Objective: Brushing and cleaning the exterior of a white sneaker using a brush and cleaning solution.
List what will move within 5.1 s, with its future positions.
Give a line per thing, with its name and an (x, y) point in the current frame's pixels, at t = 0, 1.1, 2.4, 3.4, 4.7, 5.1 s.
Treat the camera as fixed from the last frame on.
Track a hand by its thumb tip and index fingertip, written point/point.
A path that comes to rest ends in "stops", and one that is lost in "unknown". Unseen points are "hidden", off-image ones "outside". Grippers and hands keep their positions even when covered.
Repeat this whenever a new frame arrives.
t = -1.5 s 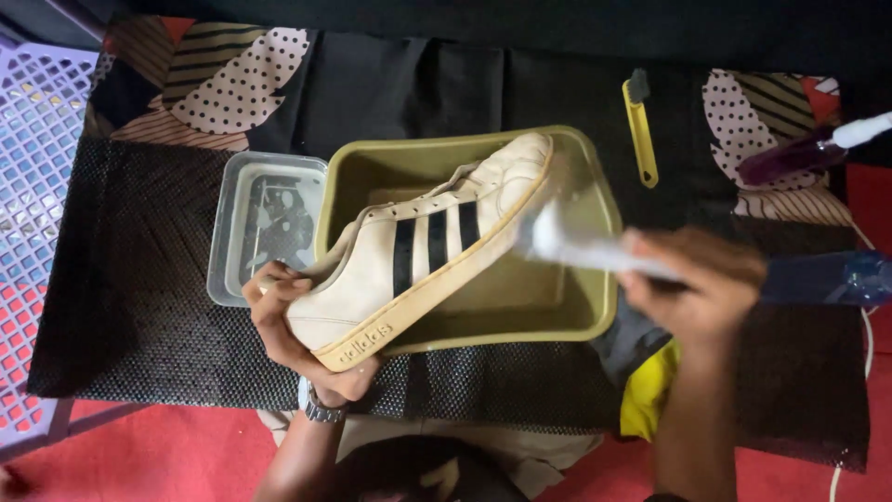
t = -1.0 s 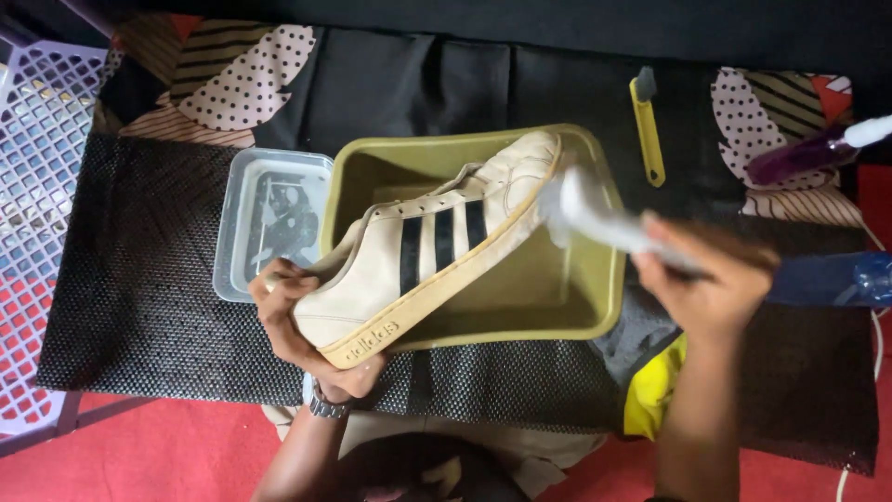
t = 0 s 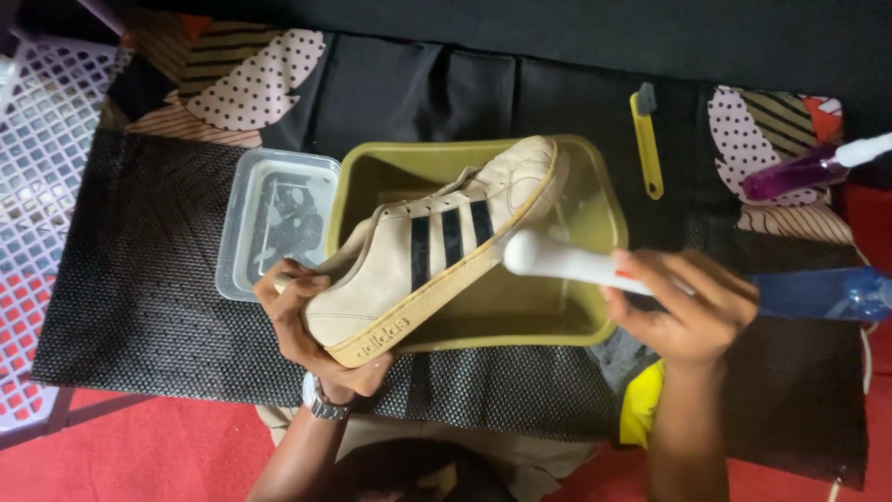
white scrub brush: (585, 265) (587, 257) (567, 262) (623, 217) (637, 211) (635, 202)
right hand: (609, 275)/(620, 258) (619, 262)/(631, 248) (601, 276)/(612, 260) (645, 237)/(654, 220) (655, 240)/(667, 213) (651, 233)/(664, 204)

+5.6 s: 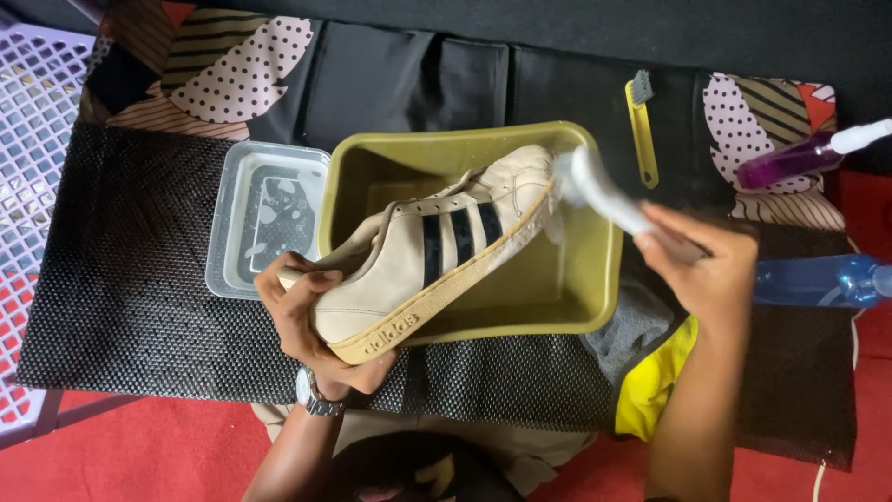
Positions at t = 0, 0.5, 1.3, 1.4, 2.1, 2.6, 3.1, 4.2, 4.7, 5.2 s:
white sneaker with black stripes: (443, 247) (430, 252) (423, 257) (424, 257) (440, 260) (501, 253) (503, 233) (498, 271) (477, 260) (469, 255)
white scrub brush: (623, 209) (544, 304) (553, 294) (538, 312) (622, 243) (769, 158) (773, 275) (721, 384) (634, 364) (612, 363)
left hand: (389, 349)/(332, 284) (393, 349)/(333, 280) (387, 347)/(335, 282) (384, 351)/(328, 285) (391, 362)/(333, 296) (432, 349)/(382, 258) (364, 259)/(390, 197) (466, 313)/(517, 253) (454, 302)/(503, 253) (455, 306)/(505, 241)
right hand: (639, 237)/(652, 209) (571, 326)/(568, 296) (566, 326)/(578, 304) (555, 342)/(567, 316) (627, 287)/(652, 261) (739, 220)/(696, 209) (713, 336)/(704, 240) (644, 394)/(642, 357) (610, 409)/(649, 370) (598, 405)/(628, 365)

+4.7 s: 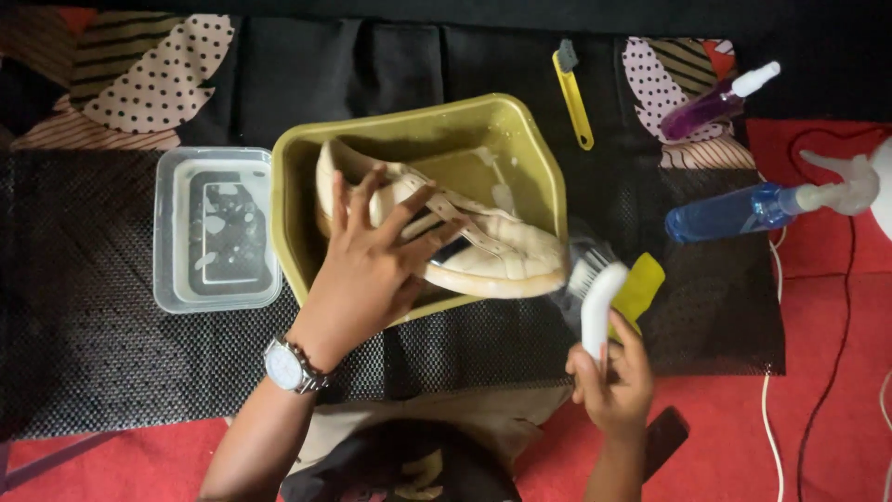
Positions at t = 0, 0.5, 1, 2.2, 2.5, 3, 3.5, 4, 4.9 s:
white scrub brush: (596, 310) (578, 313) (582, 302) (603, 278) (606, 278) (592, 296) (536, 315) (487, 318) (542, 316)
left hand: (423, 275)/(463, 219) (425, 279)/(463, 208) (432, 278)/(480, 227) (440, 273)/(470, 236) (443, 273)/(472, 236) (446, 272)/(476, 235) (443, 272)/(475, 239) (452, 298)/(478, 240) (446, 273)/(475, 234)
right hand: (582, 355)/(610, 313) (570, 353)/(592, 312) (583, 339)/(601, 314) (601, 313)/(623, 288) (605, 307)/(625, 286) (592, 322)/(611, 305) (535, 337)/(557, 324) (495, 343)/(509, 330) (538, 333)/(560, 323)

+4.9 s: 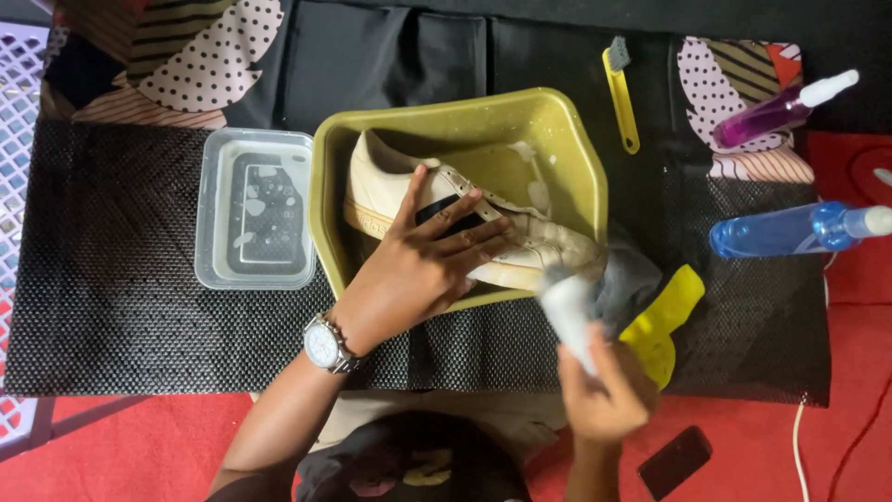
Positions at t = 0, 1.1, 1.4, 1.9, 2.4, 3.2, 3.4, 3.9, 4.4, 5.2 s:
white scrub brush: (574, 323) (581, 325) (580, 325) (585, 326) (590, 326) (620, 305) (616, 306) (577, 336) (599, 322) (623, 304)
left hand: (482, 272)/(516, 235) (478, 284)/(514, 236) (475, 277)/(474, 242) (472, 289)/(430, 184) (457, 222)/(403, 134) (421, 200)/(405, 138) (419, 201)/(407, 138) (422, 202)/(409, 140) stops
right hand: (569, 340)/(594, 332) (581, 344)/(597, 330) (578, 344)/(599, 326) (584, 345)/(603, 328) (586, 344)/(612, 327) (613, 336)/(641, 315) (609, 335)/(640, 317) (574, 352)/(594, 333) (593, 349)/(623, 330) (610, 340)/(645, 322)

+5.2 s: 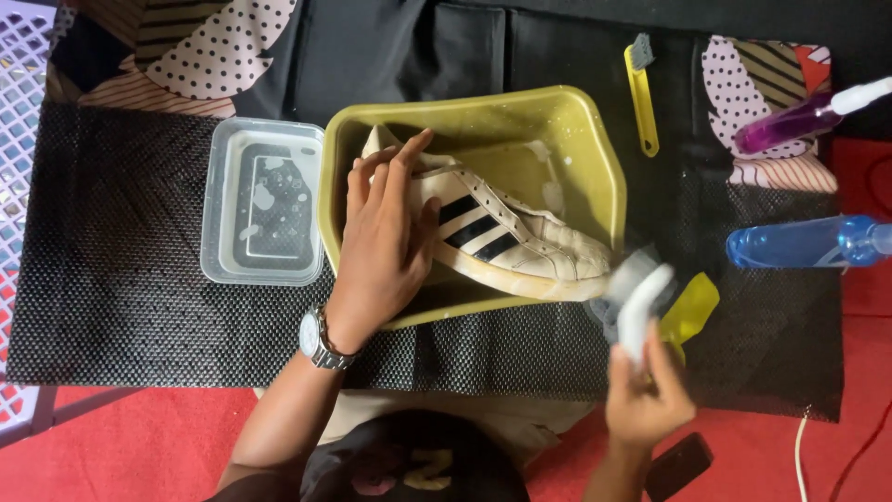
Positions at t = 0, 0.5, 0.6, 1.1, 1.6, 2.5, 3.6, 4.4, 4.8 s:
white scrub brush: (636, 310) (641, 304) (622, 320) (640, 304) (608, 326) (627, 302) (624, 308) (641, 295) (620, 309)
right hand: (620, 346)/(658, 329) (628, 341)/(660, 321) (611, 351)/(645, 331) (624, 341)/(659, 322) (595, 358)/(629, 340) (604, 337)/(647, 323) (606, 343)/(640, 327) (621, 336)/(653, 317) (603, 352)/(635, 331)

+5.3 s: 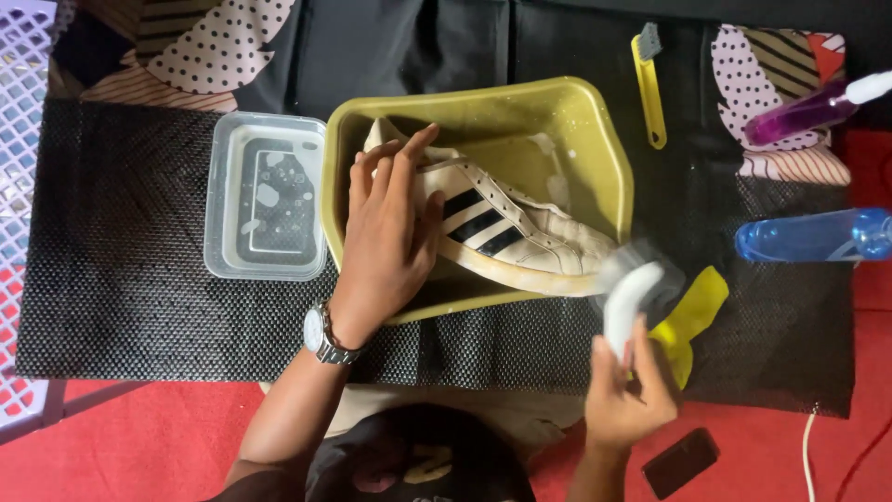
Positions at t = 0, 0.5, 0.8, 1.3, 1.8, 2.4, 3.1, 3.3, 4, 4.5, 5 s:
white sneaker with black stripes: (485, 220) (484, 217) (482, 219) (485, 223) (510, 170) (483, 150) (511, 145) (511, 146) (514, 142) (508, 127) (503, 117)
white scrub brush: (624, 303) (521, 310) (625, 306) (719, 303) (734, 51) (740, 95) (761, 102) (748, 99) (686, 175) (636, 181) (606, 190)
left hand: (437, 194)/(431, 131) (437, 192)/(431, 128) (438, 197)/(442, 139) (447, 257)/(499, 179) (484, 244)/(401, 144) (485, 237)/(408, 154) (494, 232)/(425, 151) (488, 227)/(427, 155) (486, 223)/(427, 152) (485, 213)/(418, 136) (482, 208)/(412, 136)
right hand: (602, 337)/(644, 322) (514, 347)/(547, 325) (613, 334)/(644, 317) (721, 327)/(749, 301) (704, 161)/(671, 107) (755, 129)/(795, 66) (781, 141)/(810, 87) (771, 140)/(798, 91) (728, 194)/(748, 149) (676, 191)/(701, 160) (650, 185)/(669, 167)

